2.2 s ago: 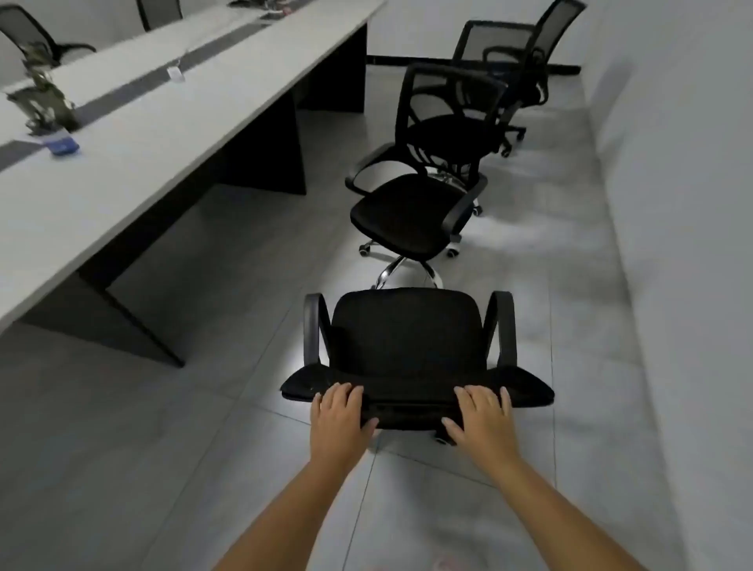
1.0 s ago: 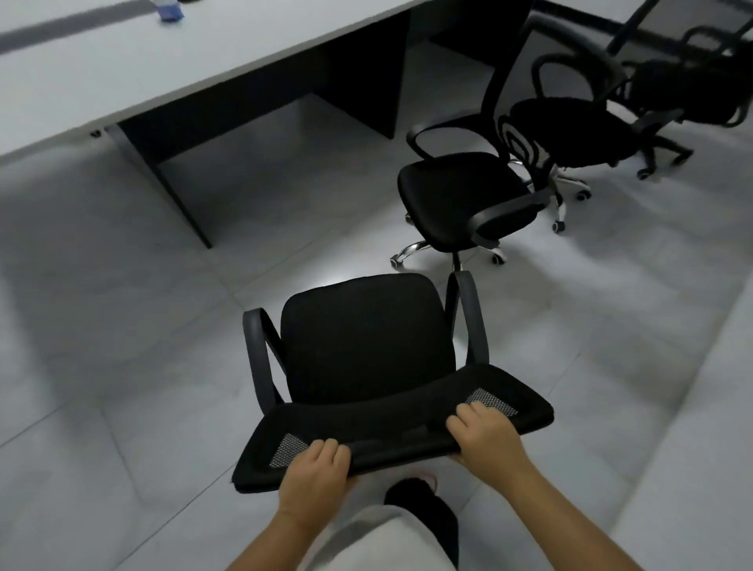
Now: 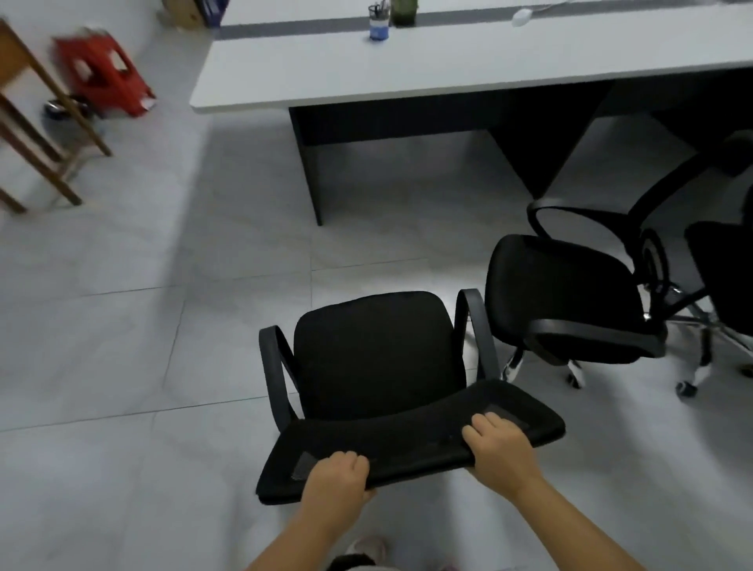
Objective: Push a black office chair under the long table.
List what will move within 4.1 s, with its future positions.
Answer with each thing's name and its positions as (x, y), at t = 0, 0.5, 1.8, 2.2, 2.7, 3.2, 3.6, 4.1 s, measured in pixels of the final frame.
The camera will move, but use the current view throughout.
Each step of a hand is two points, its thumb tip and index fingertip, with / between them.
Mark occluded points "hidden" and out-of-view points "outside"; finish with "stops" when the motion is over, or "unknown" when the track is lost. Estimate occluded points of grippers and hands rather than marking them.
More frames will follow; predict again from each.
black mesh office chair: (386, 383) (382, 364) (373, 227) (388, 208) (392, 193) (382, 179) stops
left hand: (372, 535)/(358, 496) (370, 458)/(356, 447) (331, 216)/(326, 197) (333, 183)/(329, 166) (361, 148)/(346, 147) (362, 143)/(356, 126) (364, 96)/(352, 99) (376, 87)/(373, 107)
right hand: (472, 473)/(474, 455) (463, 435)/(466, 417) (399, 219)/(395, 200) (384, 171)/(392, 173) (394, 150)/(407, 146) (395, 109)/(410, 118) (399, 93)/(403, 97) (393, 102)/(405, 99)

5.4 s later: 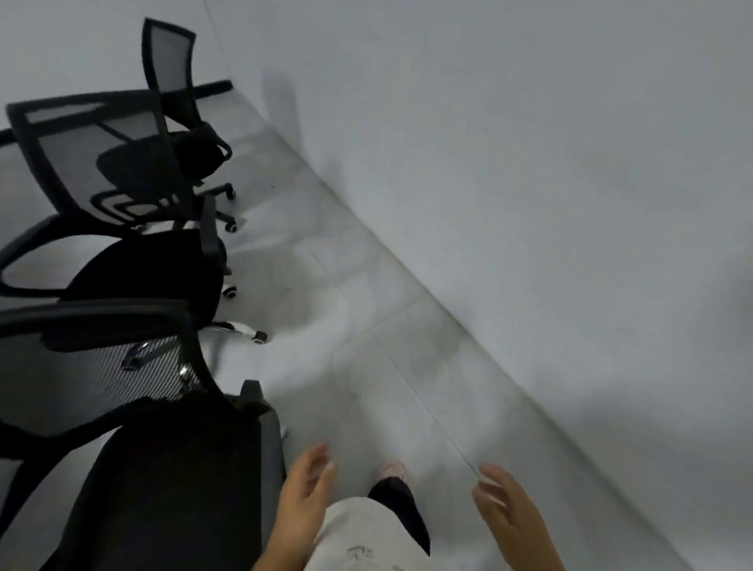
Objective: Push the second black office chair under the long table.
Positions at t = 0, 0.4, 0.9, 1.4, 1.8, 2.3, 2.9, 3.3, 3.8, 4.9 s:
black mesh office chair: (147, 453) (147, 453) (147, 453) (147, 453) (159, 479) (164, 475) (159, 474) (84, 508) outside outside
left hand: (333, 465)/(332, 445) (352, 313)/(348, 302) (295, 272)/(285, 264) (162, 271)/(147, 270) (70, 259)/(62, 294) (104, 302)/(152, 339) (130, 364)/(169, 409) (15, 420)/(64, 468) outside outside
right hand: (470, 509)/(476, 469) (460, 305)/(462, 270) (348, 210)/(338, 202) (202, 212)/(189, 214) (18, 269)/(11, 301) (66, 297)/(53, 310) (116, 332)/(111, 324) (3, 371)/(28, 359) outside outside

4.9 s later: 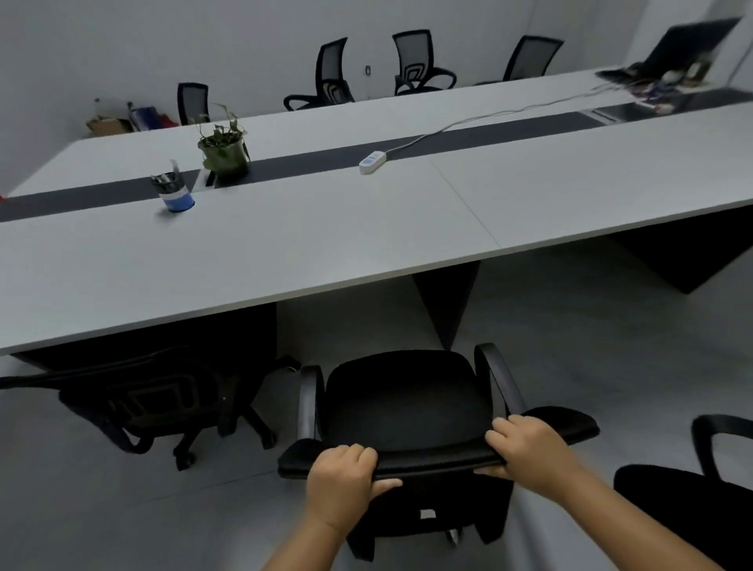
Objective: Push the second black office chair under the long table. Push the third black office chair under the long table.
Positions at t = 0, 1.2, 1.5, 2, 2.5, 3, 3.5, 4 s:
black mesh office chair: (414, 433) (426, 330) (405, 318) (399, 313) (490, 336) stops
left hand: (404, 458)/(363, 479) (425, 299)/(395, 325) (397, 272)/(376, 282) (381, 265)/(361, 272) (472, 319)/(469, 329) (616, 462)/(641, 458) outside outside
right hand: (468, 451)/(498, 450) (465, 291)/(486, 293) (435, 277)/(457, 269) (420, 258)/(442, 257) (484, 315)/(484, 313) (667, 519)/(702, 529) outside unknown

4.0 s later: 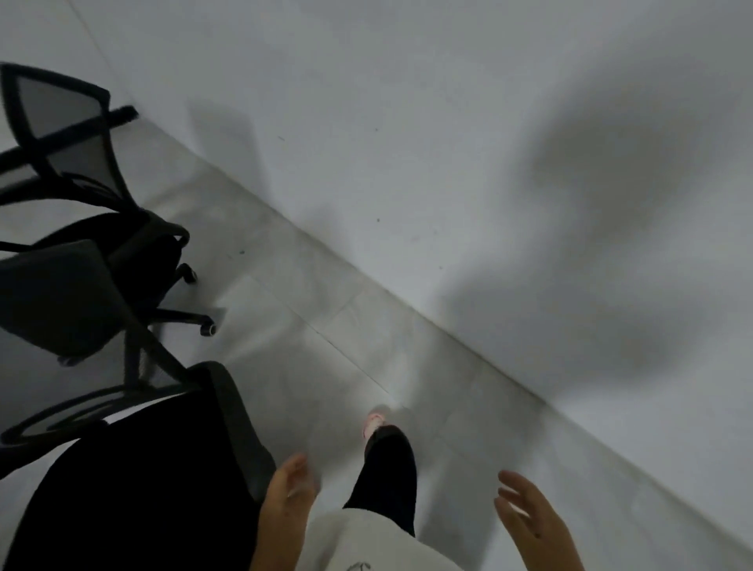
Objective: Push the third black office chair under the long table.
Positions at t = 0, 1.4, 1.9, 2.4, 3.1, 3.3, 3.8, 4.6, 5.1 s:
black mesh office chair: (129, 453) (129, 453) (106, 459) (114, 465) (140, 470) (101, 502) outside outside outside
left hand: (304, 482)/(310, 457) outside outside (26, 258)/(80, 281) (107, 290)/(130, 322) (76, 327)/(103, 365) outside outside outside
right hand: (472, 502)/(486, 478) (66, 180)/(48, 183) outside outside (85, 284)/(57, 294) (79, 304)/(41, 318) outside outside outside

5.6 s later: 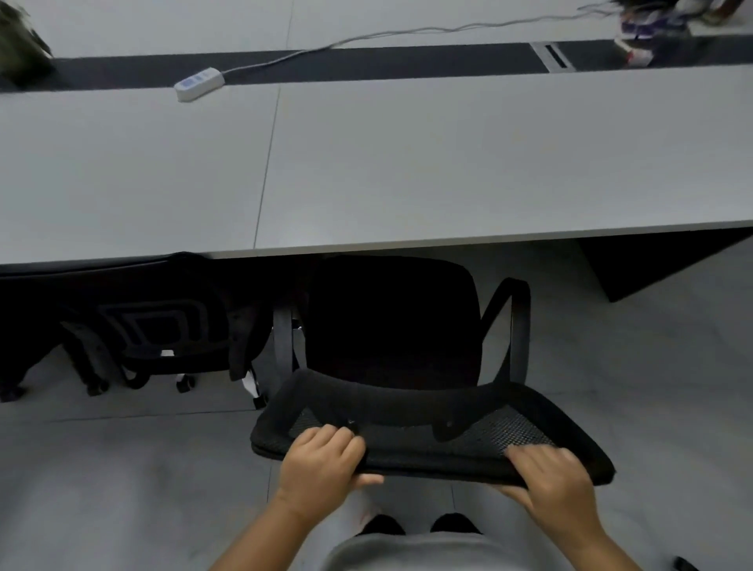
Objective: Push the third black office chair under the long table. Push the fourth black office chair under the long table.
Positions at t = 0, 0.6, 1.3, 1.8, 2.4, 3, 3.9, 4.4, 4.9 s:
black mesh office chair: (402, 371) (409, 363) (422, 378) (432, 338) (428, 311) (418, 296) (430, 291) stops
left hand: (386, 460)/(352, 446) (406, 449)/(373, 432) (399, 470)/(368, 444) (423, 400)/(389, 388) (440, 318)/(408, 319) (422, 270)/(391, 270) (547, 493)/(558, 479) outside unknown
right hand: (491, 467)/(505, 452) (501, 444)/(518, 435) (498, 478)/(529, 474) (511, 391)/(542, 387) (516, 305)/(535, 307) (491, 264)/(514, 267) outside/(600, 565) unknown

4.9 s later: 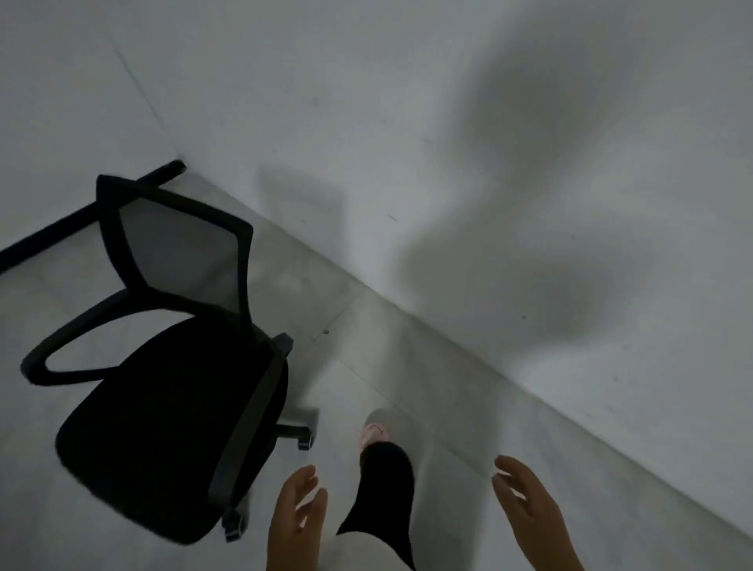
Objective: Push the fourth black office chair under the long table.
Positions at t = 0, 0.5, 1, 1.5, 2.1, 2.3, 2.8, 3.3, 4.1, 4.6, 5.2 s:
black mesh office chair: (177, 389) (177, 389) (177, 389) (177, 389) (191, 380) (188, 388) (185, 400) (132, 451) outside outside outside
left hand: (325, 489)/(320, 469) (317, 236)/(314, 222) (249, 172)/(238, 165) (171, 167)/(155, 160) (158, 189)/(153, 179) (171, 193)/(188, 215) (176, 224)/(203, 259) (108, 312)/(141, 347) outside outside outside
right hand: (488, 482)/(487, 463) (429, 233)/(427, 217) (304, 145)/(295, 141) (190, 118)/(184, 127) (151, 197)/(135, 203) (166, 208)/(142, 203) (133, 203)/(141, 222) (76, 271)/(90, 273) outside outside outside

